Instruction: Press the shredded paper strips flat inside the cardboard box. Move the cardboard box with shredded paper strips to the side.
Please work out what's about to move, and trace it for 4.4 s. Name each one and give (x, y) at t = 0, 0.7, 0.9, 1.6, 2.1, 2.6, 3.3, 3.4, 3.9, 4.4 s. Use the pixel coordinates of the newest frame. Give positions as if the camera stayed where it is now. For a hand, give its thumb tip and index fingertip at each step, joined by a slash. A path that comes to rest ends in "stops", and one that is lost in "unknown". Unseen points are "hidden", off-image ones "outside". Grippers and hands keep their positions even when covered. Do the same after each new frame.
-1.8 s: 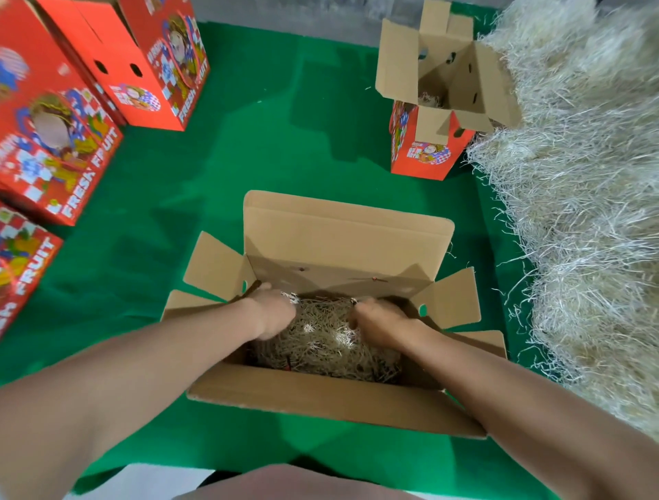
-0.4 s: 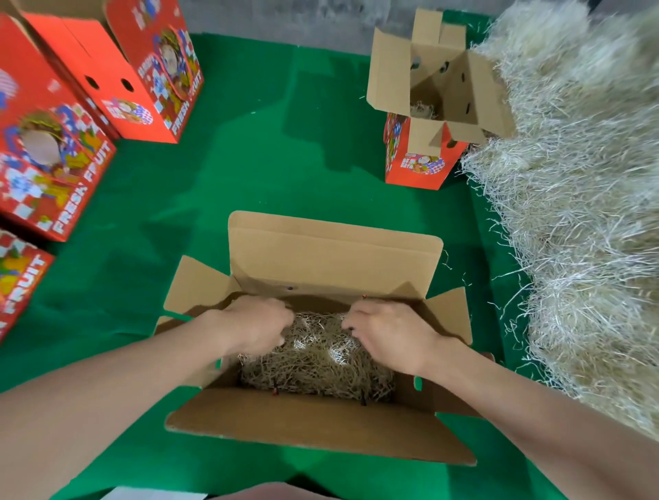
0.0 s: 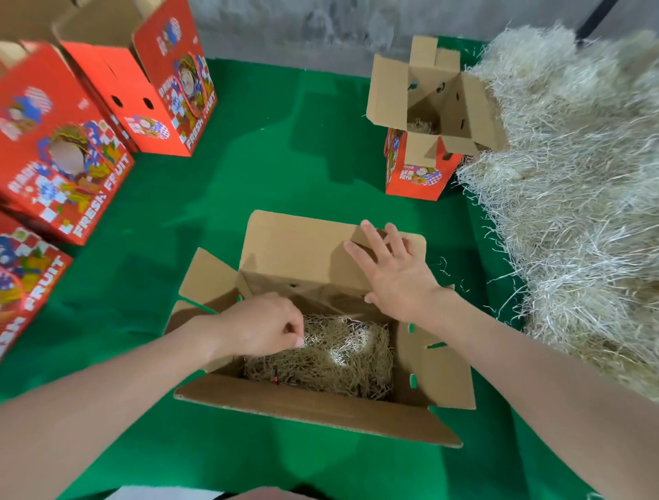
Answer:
red cardboard fruit box: (321, 335) (341, 312) (337, 284) (318, 247) (296, 204) (293, 156) (333, 119) (354, 122) (379, 109) (375, 120)
bunch of shredded paper strips: (324, 358) (349, 326) (345, 306) (308, 260) (281, 204) (281, 141) (324, 93) (342, 96) (363, 89) hidden
left hand: (308, 337)/(304, 341) (297, 308)/(287, 280) (292, 276)/(284, 226) (246, 226)/(259, 177) (231, 178)/(238, 131) (272, 135)/(259, 114) (300, 86)/(299, 86) (322, 84)/(320, 95) (339, 115)/(350, 106) (235, 101)/(231, 90)
right hand: (360, 289)/(347, 232) (417, 302)/(409, 291) (408, 295)/(409, 292) (349, 329)/(351, 287) (315, 255)/(328, 208) (312, 182)/(327, 187) (343, 133)/(353, 139) (363, 132)/(374, 136) (365, 134)/(355, 89) (346, 115)/(322, 75)

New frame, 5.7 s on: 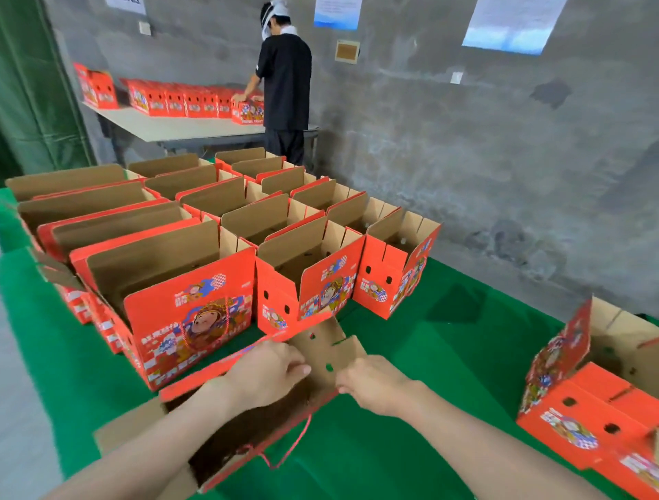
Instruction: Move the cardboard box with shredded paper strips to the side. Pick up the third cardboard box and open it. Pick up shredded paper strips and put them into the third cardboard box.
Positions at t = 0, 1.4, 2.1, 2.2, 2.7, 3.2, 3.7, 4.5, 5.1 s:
red cardboard fruit box: (247, 412) outside outside outside outside outside hidden hidden hidden
left hand: (309, 362)/(301, 363) (468, 466)/(449, 435) outside/(491, 473) outside/(492, 471) (485, 488)/(467, 458) outside outside unknown
right hand: (344, 380)/(347, 384) outside outside outside outside outside outside unknown

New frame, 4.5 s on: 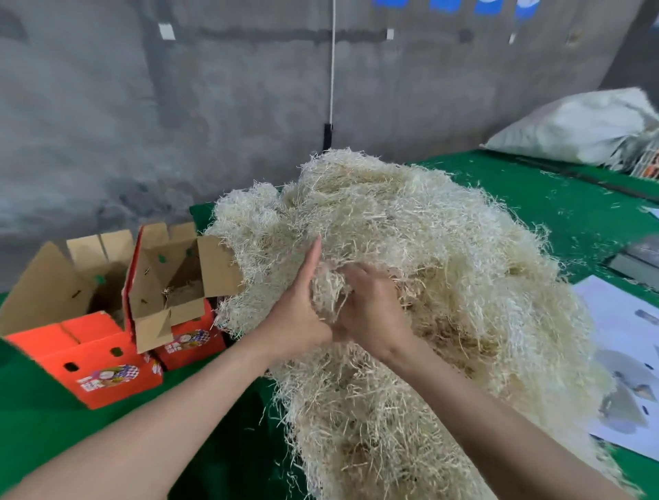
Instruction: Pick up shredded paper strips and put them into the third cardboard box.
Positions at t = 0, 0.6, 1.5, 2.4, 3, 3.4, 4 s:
bunch of shredded paper strips: (329, 291) (256, 307) (317, 307) (306, 265) (263, 294) (266, 295) (188, 296)
left hand: (359, 336)/(324, 233) (261, 303)/(223, 281) (327, 334)/(310, 315) (331, 342)/(298, 325) (279, 258)/(269, 262) (253, 263)/(247, 257) (180, 251)/(183, 258)
right hand: (352, 299)/(334, 292) (380, 289)/(370, 252) (333, 237)/(329, 224) (311, 246)/(319, 208) (271, 305)/(262, 278) (330, 300)/(324, 247) (287, 323)/(264, 226)

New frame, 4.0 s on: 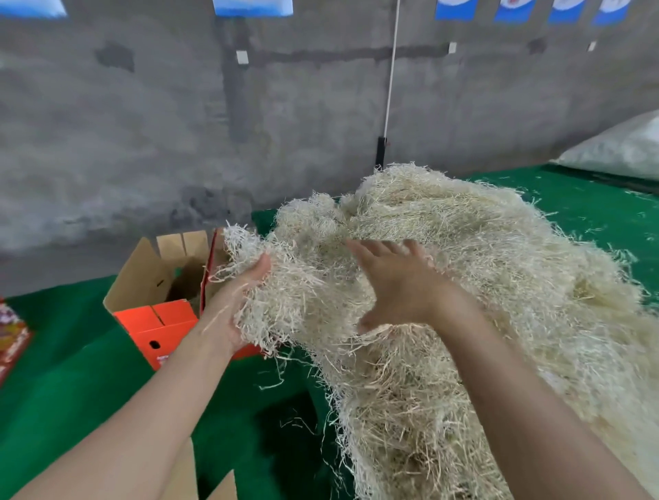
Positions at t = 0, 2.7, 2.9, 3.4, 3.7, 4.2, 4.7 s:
bunch of shredded paper strips: (270, 291) (250, 291) (270, 311) (287, 262) (282, 243) (194, 323) outside
left hand: (274, 250)/(263, 257) (231, 241)/(248, 252) (278, 266)/(280, 273) (281, 260)/(283, 235) (268, 238)/(249, 204) (230, 340)/(227, 304) outside
right hand: (353, 325)/(338, 233) (277, 371)/(291, 292) (343, 325)/(328, 310) (355, 349)/(367, 362) (357, 367)/(351, 350) (163, 318)/(178, 253) outside/(81, 471)

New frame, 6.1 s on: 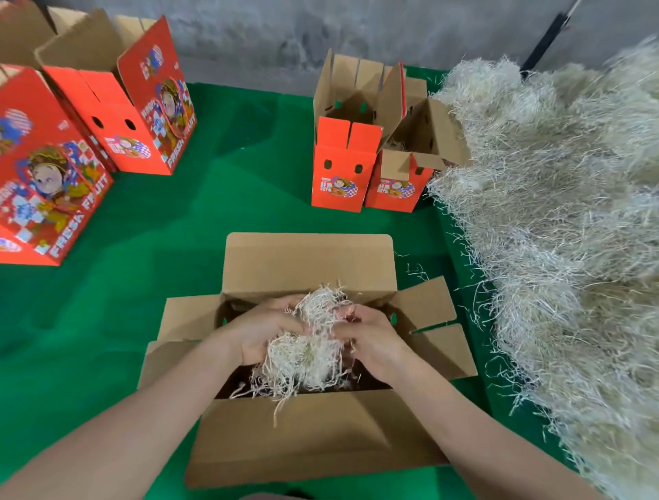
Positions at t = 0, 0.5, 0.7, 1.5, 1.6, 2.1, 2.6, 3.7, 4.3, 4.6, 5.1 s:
bunch of shredded paper strips: (306, 345) (294, 323) (303, 326) (307, 332) (307, 334) (318, 346) (320, 336) (315, 342) (314, 346) (315, 347) (322, 339)
left hand: (318, 335)/(316, 300) (290, 329)/(275, 277) (312, 323)/(291, 281) (296, 329)/(279, 300) (292, 335)/(275, 301) (313, 299)/(281, 287) (323, 314)/(309, 294) (310, 311)/(305, 301) (314, 332)/(287, 305) (297, 310)/(274, 298) (291, 310)/(304, 310)
right hand: (325, 334)/(328, 321) (367, 324)/(366, 301) (319, 322)/(324, 322) (357, 319)/(360, 291) (359, 325)/(355, 297) (351, 327)/(356, 309) (325, 307)/(348, 295) (319, 321)/(328, 293) (325, 326)/(343, 312) (336, 321)/(357, 302) (338, 332)/(336, 286)

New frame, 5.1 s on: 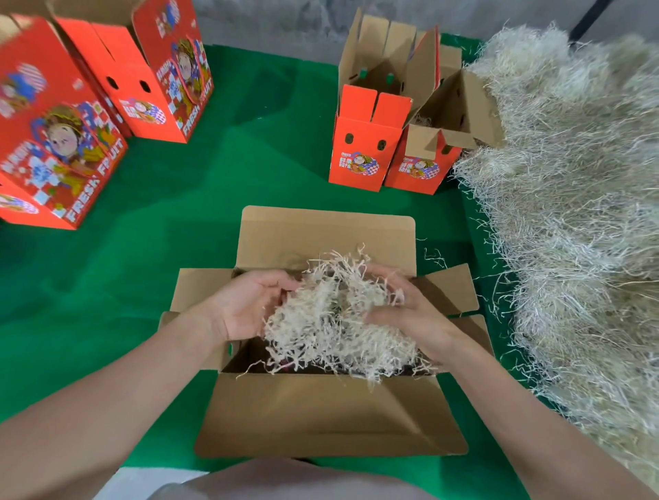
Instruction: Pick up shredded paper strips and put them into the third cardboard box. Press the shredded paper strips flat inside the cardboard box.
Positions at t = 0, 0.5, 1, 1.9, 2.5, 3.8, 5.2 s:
bunch of shredded paper strips: (338, 322) (339, 323) (331, 325) (326, 321) (323, 322) (324, 336) (319, 341)
left hand: (307, 290)/(320, 290) (284, 291)/(294, 266) (309, 276)/(298, 270) (327, 303)/(291, 267) (324, 319)/(297, 284) (298, 325)/(283, 330) (276, 312)/(285, 314)
right hand: (355, 316)/(355, 268) (353, 301)/(372, 268) (332, 305)/(351, 270) (350, 275)/(343, 264) (362, 291)/(368, 282) (344, 321)/(356, 306) (365, 328)/(351, 322)

